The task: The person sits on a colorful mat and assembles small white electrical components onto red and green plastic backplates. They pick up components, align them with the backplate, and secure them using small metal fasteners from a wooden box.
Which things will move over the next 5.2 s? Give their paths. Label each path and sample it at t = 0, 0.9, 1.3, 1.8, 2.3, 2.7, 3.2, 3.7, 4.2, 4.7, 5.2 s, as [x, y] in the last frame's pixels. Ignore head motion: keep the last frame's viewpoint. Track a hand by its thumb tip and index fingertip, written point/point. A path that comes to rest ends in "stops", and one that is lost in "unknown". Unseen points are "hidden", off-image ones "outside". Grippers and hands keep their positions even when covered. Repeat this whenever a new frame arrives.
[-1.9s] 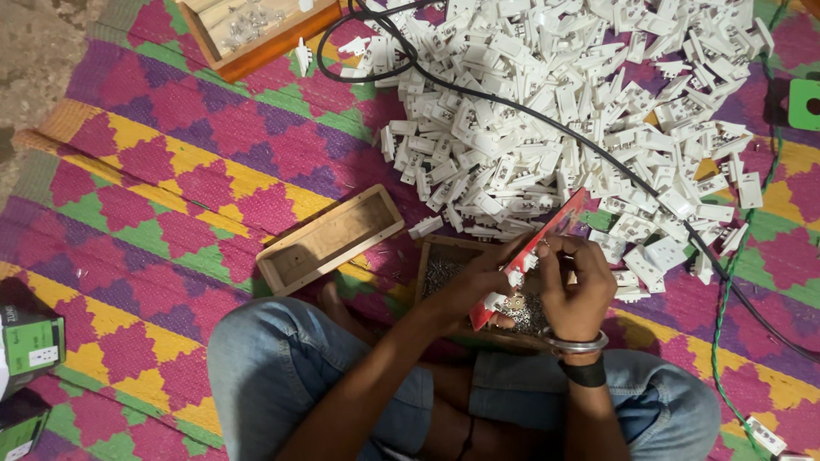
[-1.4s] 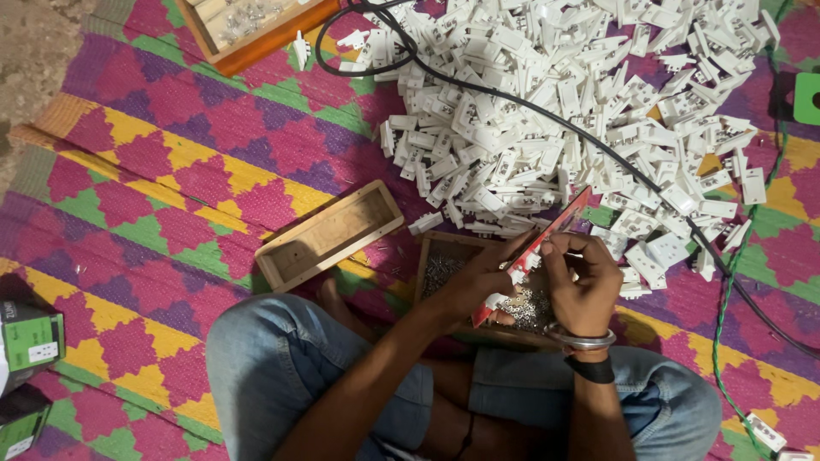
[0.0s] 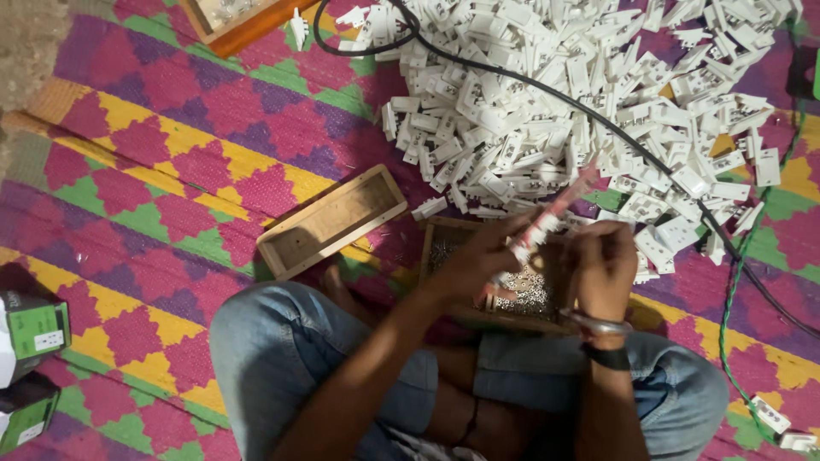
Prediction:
red faceplate with white sockets: [541, 233] [539, 224] [547, 229] [547, 227] [546, 224] [549, 228] [551, 226] [565, 227] [356, 192] [207, 97] [166, 102]
narrow wooden switch box with orange sides: [332, 222] [332, 222] [332, 222] [332, 222] [332, 222] [332, 222] [332, 222] [332, 222] [348, 209] [223, 107] [193, 119]
left hand: [518, 269]/[530, 212] [518, 259]/[523, 219] [522, 270]/[528, 226] [521, 271]/[529, 228] [524, 272]/[530, 227] [525, 276]/[530, 231] [528, 279]/[533, 234] [514, 289]/[523, 225] [336, 203]/[325, 169] [197, 171]/[176, 118] [211, 148]/[188, 121]
right hand: [571, 241]/[575, 243] [553, 258]/[549, 251] [557, 240]/[554, 235] [553, 239]/[553, 233] [552, 232]/[555, 234] [558, 230]/[575, 238] [560, 232]/[573, 243] [588, 223]/[580, 227] [535, 217]/[535, 217] [506, 239]/[512, 232] [506, 250]/[510, 238]

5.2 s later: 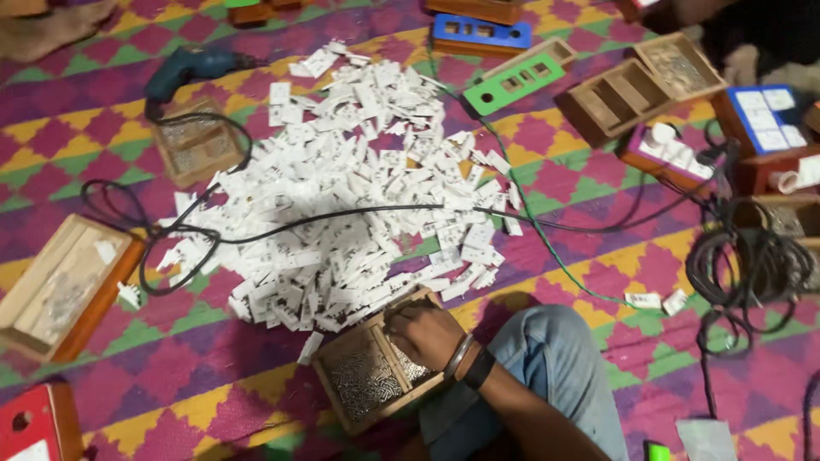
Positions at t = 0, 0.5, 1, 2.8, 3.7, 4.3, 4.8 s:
green faceplate: [514, 82] [514, 82] [529, 73] [238, 419] [197, 416] [208, 408] [401, 330]
narrow wooden switch box: [528, 67] [528, 67] [542, 58] [240, 399] [219, 397] [226, 386] [206, 422]
left hand: [101, 450]/[66, 442] [168, 329]/[135, 312] [503, 117]/[480, 67] [202, 450]/[184, 433] [239, 327]/[250, 317] [215, 436]/[172, 394] [361, 361]/[321, 306]
right hand: [392, 340]/[390, 329] [536, 276]/[553, 250] [521, 300]/[561, 264] [529, 231]/[543, 209] [457, 323]/[459, 303] [450, 323]/[451, 304] [445, 286]/[443, 281]

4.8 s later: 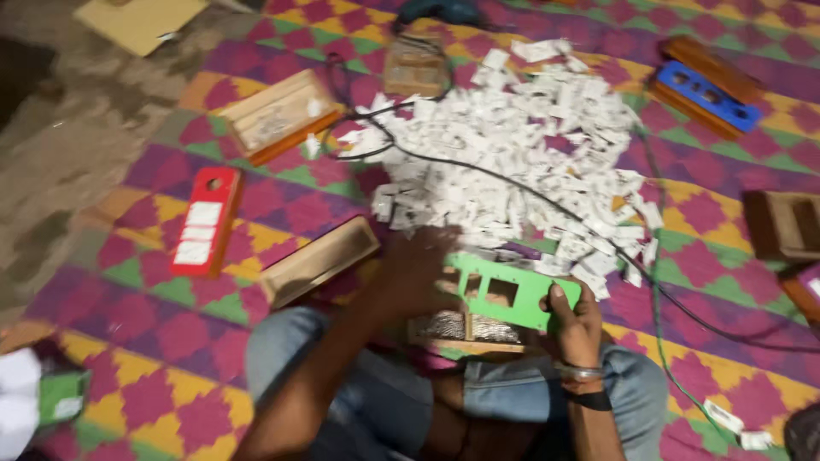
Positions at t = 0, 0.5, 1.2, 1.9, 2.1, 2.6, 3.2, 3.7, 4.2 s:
green faceplate: [510, 291] [467, 255] [504, 248] [503, 272] [500, 268] [454, 239] [474, 244] stops
white socket module: hidden hidden [486, 274] [466, 287] [464, 283] [434, 262] [446, 267] [447, 266] [455, 268]
left hand: [460, 294]/[461, 233] [410, 236]/[436, 233] [443, 238]/[481, 228] [468, 274]/[481, 253] [464, 264]/[480, 248] [422, 241]/[437, 222] [429, 246]/[454, 227] [436, 252]/[451, 232] [442, 258]/[452, 239]
right hand: [553, 286]/[551, 281] [581, 187]/[578, 201] [497, 281]/[500, 263] [466, 290]/[469, 270] [476, 286]/[482, 269] [460, 315]/[461, 305] [472, 291]/[469, 282] [459, 285]/[461, 279] [470, 286]/[486, 288]

